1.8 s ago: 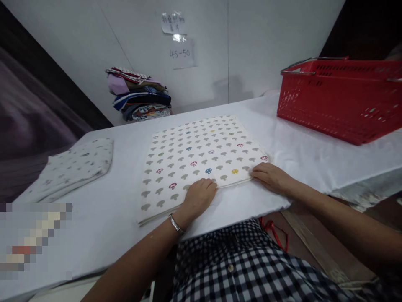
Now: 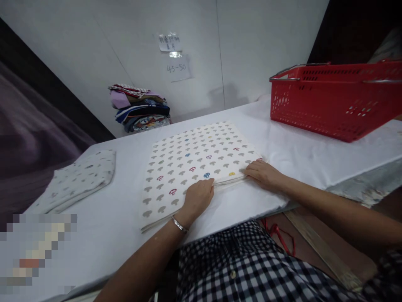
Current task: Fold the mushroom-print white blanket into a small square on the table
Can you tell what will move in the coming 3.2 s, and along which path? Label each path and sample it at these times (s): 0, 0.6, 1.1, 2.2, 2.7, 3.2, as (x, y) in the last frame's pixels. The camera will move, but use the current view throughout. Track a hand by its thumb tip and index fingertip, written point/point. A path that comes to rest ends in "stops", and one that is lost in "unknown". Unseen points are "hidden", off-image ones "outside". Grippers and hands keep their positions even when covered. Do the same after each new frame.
left hand: (211, 187)/(212, 183) (215, 191)/(215, 191) (214, 192)/(216, 190) (220, 192)/(224, 190) (234, 186)/(236, 187) (234, 188)/(237, 187)
right hand: (248, 176)/(242, 175) (249, 177)/(247, 179) (250, 180)/(247, 180) (256, 181)/(249, 182) (258, 179)/(250, 178) (268, 175)/(256, 170)

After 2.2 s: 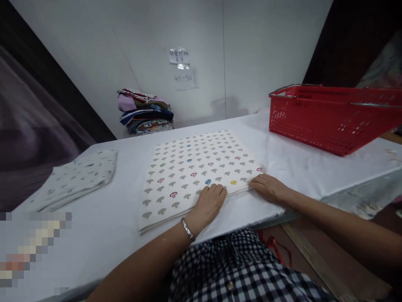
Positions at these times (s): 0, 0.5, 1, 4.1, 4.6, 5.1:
left hand: (220, 197)/(224, 195) (234, 192)/(236, 193) (234, 194)/(237, 193) (240, 197)/(240, 200) (238, 196)/(240, 194) (203, 205)/(204, 203)
right hand: (255, 187)/(249, 189) (257, 186)/(249, 185) (267, 182)/(256, 177) (260, 193)/(249, 179) (242, 199)/(236, 196) (244, 197)/(238, 190)

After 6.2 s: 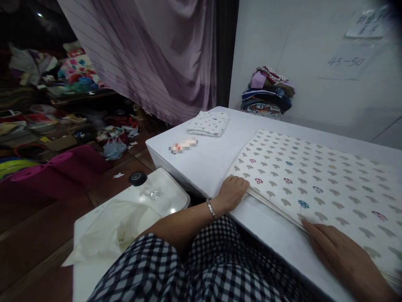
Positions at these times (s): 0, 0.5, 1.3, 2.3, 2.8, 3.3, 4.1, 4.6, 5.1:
left hand: (242, 188)/(244, 189) (223, 179)/(223, 179) (228, 175)/(223, 182) (223, 176)/(221, 172) (252, 198)/(253, 194) (250, 196)/(254, 193) (302, 226)/(298, 226) (309, 229)/(308, 228) (306, 228)/(309, 232)
right hand: (320, 244)/(303, 221) (318, 243)/(298, 222) (315, 243)/(297, 224) (300, 225)/(298, 233) (313, 234)/(302, 226) outside outside outside outside

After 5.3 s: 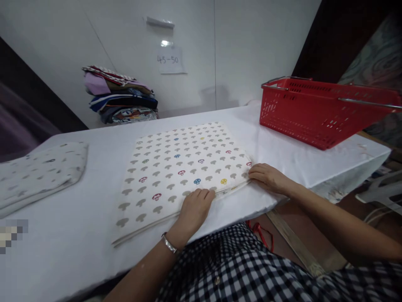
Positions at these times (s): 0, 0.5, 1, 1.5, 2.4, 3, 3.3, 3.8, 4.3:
left hand: (208, 198)/(212, 196) (205, 197)/(210, 198) (211, 198)/(210, 199) (210, 199)/(210, 203) (214, 200)/(214, 200) (217, 197)/(214, 198) (215, 194)/(213, 197) (216, 198)/(215, 200) (216, 198)/(215, 199)

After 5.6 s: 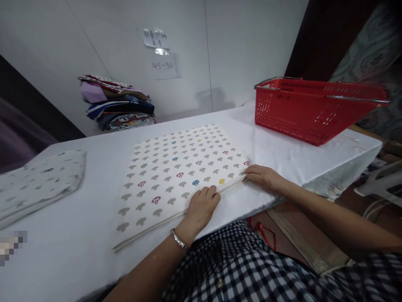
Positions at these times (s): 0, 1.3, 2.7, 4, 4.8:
left hand: (211, 198)/(215, 200) (223, 195)/(222, 196) (226, 196)/(230, 190) (225, 191)/(227, 191) (227, 191)/(227, 192)
right hand: (251, 179)/(245, 181) (254, 179)/(247, 181) (243, 185)/(238, 187) (252, 178)/(243, 176) (247, 164)/(253, 169)

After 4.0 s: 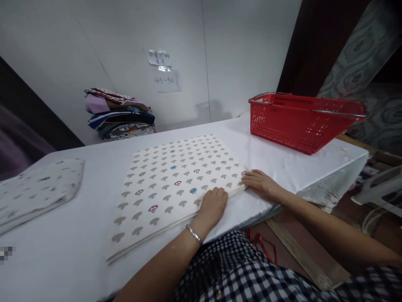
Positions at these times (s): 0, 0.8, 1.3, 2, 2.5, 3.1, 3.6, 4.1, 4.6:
mushroom-print white blanket: (183, 174) (184, 174) (183, 174) (183, 173) (185, 175) (185, 175) (185, 175) (187, 177) (191, 182)
left hand: (223, 200)/(224, 200) (224, 199)/(225, 200) (224, 200)/(225, 200) (198, 195)/(195, 183) (168, 189)/(162, 181) (147, 189)/(142, 183) (143, 180)/(142, 175) (144, 175)/(140, 172) (150, 154)/(143, 153)
right hand: (249, 186)/(240, 184) (244, 172)/(250, 177) (242, 173)/(249, 176) (244, 174)/(251, 177) (246, 176)/(256, 180) (227, 179)/(223, 166) (224, 173)/(221, 165) (216, 161)/(216, 155) (197, 144)/(200, 141)

